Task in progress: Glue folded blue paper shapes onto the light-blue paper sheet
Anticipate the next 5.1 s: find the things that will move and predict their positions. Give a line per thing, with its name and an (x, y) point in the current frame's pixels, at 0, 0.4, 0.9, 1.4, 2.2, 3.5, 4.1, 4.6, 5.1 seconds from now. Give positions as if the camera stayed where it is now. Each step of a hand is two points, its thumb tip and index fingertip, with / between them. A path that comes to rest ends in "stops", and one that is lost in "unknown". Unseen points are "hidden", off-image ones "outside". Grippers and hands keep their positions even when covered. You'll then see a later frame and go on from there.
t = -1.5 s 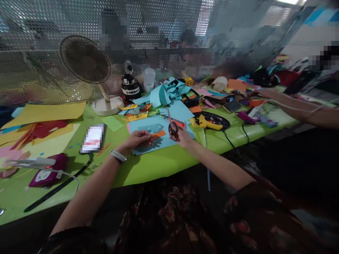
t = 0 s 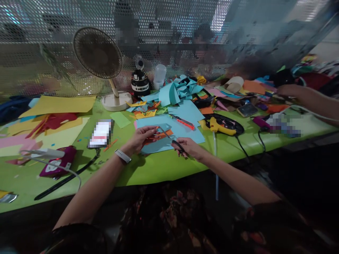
left hand: (157, 131)/(158, 129) (159, 133)/(159, 131) (159, 133)/(159, 133) stops

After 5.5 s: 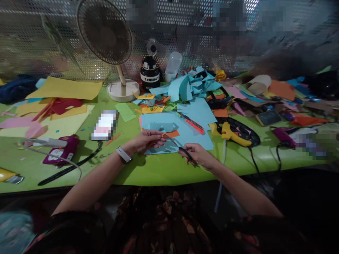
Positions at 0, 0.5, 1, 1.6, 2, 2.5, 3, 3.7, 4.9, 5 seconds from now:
right hand: (177, 153)/(184, 156) (177, 153)/(184, 156) (177, 154)/(184, 157) (176, 155)/(183, 157) (177, 154)/(183, 157) (177, 155)/(184, 157) (177, 155)/(184, 157) (176, 155)/(183, 157) (176, 150)/(184, 154) (179, 147)/(184, 151)

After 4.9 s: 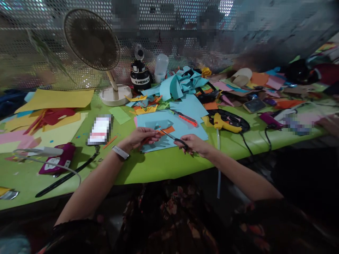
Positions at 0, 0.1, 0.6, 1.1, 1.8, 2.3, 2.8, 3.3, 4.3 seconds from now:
black-handled scissors: (175, 140) (177, 136) (170, 115) (160, 108) (161, 112) (163, 101) (163, 104) (168, 125) (167, 131)
small orange paper piece: (160, 133) (157, 131) (156, 123) (151, 105) (149, 106) (148, 108) (155, 121) (150, 122) (151, 124)
left hand: (158, 133)/(159, 134) (157, 132)/(158, 132) (153, 123)/(156, 122) (149, 105)/(150, 105) (147, 107)/(147, 107) (148, 109)/(147, 110) (154, 121)/(155, 121) (150, 124)/(151, 124) (153, 126)/(154, 126)
right hand: (173, 144)/(181, 147) (175, 139)/(181, 144) (169, 113)/(171, 123) (160, 108)/(162, 115) (159, 114)/(163, 119) (160, 100)/(163, 109) (160, 106)/(168, 110) (169, 130)/(175, 132) (167, 139)/(174, 136)

